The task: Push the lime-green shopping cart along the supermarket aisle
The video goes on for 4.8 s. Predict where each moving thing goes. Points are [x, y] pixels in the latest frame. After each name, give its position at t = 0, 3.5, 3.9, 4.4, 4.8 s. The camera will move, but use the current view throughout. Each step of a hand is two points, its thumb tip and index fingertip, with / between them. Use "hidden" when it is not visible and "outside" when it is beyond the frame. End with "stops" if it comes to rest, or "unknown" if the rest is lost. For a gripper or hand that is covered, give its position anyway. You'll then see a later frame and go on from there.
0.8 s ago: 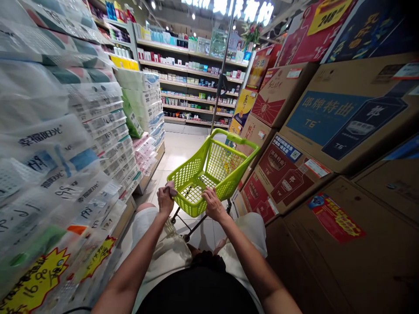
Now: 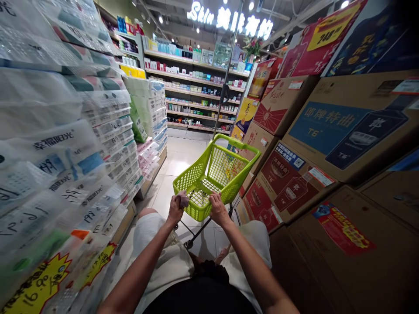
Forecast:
pinkish cleaning cloth: [183, 200] hidden [176, 205] [179, 212] [181, 212]
right hand: [214, 208]/[206, 202] [203, 208]/[199, 206] [203, 208]/[199, 205] [202, 206]/[197, 202] [207, 209]/[199, 201]

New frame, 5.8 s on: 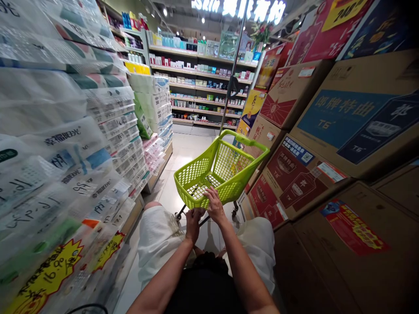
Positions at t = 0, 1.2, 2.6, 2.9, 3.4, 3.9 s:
pinkish cleaning cloth: [194, 212] [180, 208] [202, 199] [187, 190] [182, 190] [194, 191]
left hand: [198, 213]/[202, 211] [188, 205]/[183, 202] [201, 202]/[200, 196] [190, 193]/[188, 192] [186, 194]/[183, 191] [197, 197]/[196, 193]
right hand: [211, 205]/[202, 195] [213, 206]/[205, 200] [225, 207]/[217, 204] [214, 210]/[205, 206] [206, 204]/[202, 207] [222, 199]/[219, 206]

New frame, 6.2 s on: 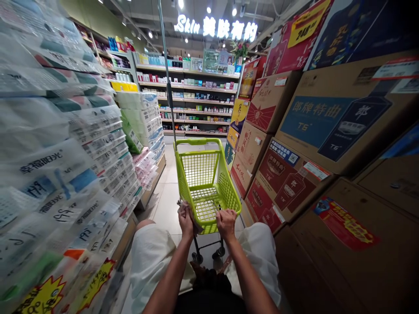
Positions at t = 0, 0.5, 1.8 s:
left hand: [187, 205]/[188, 204] [203, 215]/[206, 219] [189, 208]/[190, 212]

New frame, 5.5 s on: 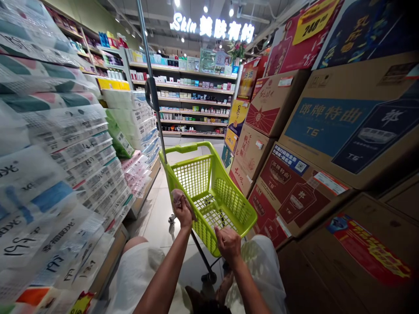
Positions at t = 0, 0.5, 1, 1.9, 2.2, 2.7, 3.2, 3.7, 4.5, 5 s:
pinkish cleaning cloth: [177, 198] hidden hidden [164, 187] [167, 167] [176, 176] [178, 181] [190, 199] [204, 221] [222, 245]
right hand: [216, 228]/[219, 242] [215, 227]/[220, 241] [213, 225]/[217, 238] [212, 221]/[216, 235] [212, 221]/[216, 234] [212, 219]/[208, 218] [211, 217]/[206, 213] [219, 218]/[213, 216] [230, 221]/[222, 221] [251, 221]/[232, 222]

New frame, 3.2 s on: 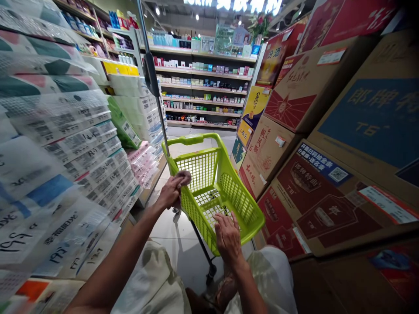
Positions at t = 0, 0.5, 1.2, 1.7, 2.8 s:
pinkish cleaning cloth: [183, 178] [194, 200] [209, 226] [228, 255] [233, 272]
left hand: [180, 190]/[188, 183] [190, 209]/[199, 201] [207, 242]/[212, 226] [218, 270]/[229, 252] [224, 291]/[233, 272]
right hand: [217, 225]/[211, 219] [227, 228]/[220, 223] [240, 233]/[230, 229] [265, 236]/[241, 231] [260, 234]/[239, 230]

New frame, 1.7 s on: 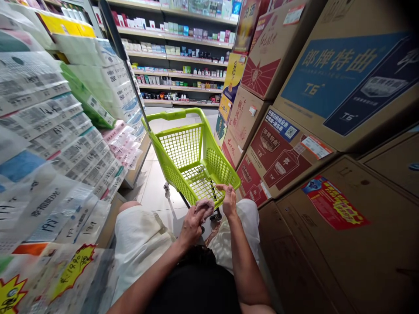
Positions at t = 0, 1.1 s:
pinkish cleaning cloth: [205, 208] [210, 219]
left hand: [197, 218]/[206, 205] [203, 232]/[210, 219]

